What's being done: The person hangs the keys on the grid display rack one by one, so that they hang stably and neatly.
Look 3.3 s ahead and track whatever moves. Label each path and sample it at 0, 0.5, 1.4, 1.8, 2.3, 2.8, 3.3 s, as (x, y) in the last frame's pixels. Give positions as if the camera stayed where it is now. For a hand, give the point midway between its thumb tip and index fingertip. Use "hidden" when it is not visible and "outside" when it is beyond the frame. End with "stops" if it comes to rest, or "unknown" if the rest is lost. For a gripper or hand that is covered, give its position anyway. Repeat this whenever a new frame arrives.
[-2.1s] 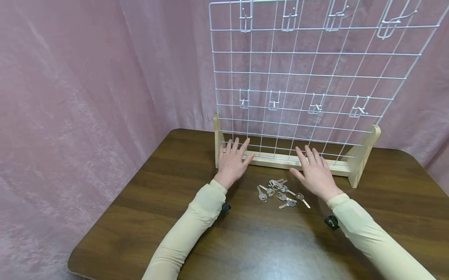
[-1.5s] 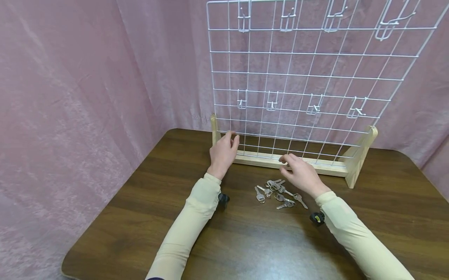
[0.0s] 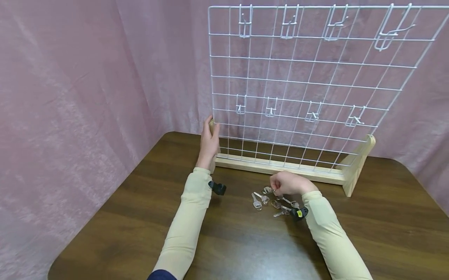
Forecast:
silver key with ring: (275, 193) (278, 184) (273, 168) (273, 167) (274, 164) (272, 146) (273, 117)
right hand: (275, 192) (276, 181) (273, 164) (272, 159) (272, 157) (271, 137) (274, 105)

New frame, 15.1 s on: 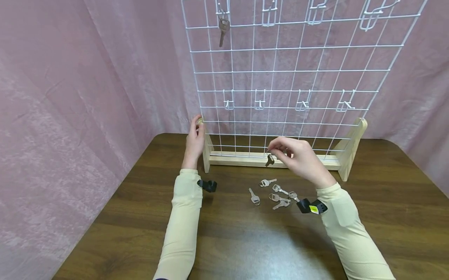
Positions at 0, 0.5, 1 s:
small silver key with ring: (269, 160) (277, 155) hidden

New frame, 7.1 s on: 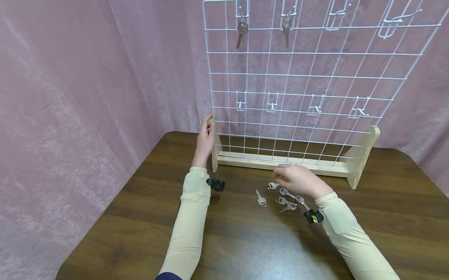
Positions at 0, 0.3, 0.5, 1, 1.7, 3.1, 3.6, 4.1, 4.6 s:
silver square-headed key with ring: (274, 185) (274, 185) (273, 186) (272, 190) (274, 190) (304, 155) (307, 155) (312, 141) (330, 103)
right hand: (272, 179) (269, 185) (268, 187) (269, 191) (270, 191) (300, 145) (304, 143) (310, 126) (327, 88)

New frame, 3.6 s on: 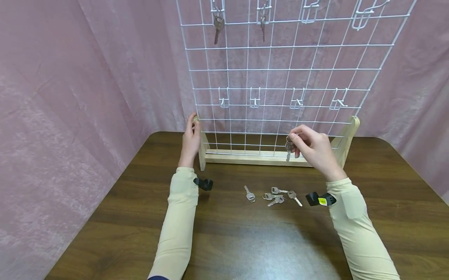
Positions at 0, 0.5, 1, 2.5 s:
silver square-headed key with ring: (289, 149) (293, 134) (308, 96) (321, 16)
right hand: (287, 137) (292, 120) (305, 82) outside

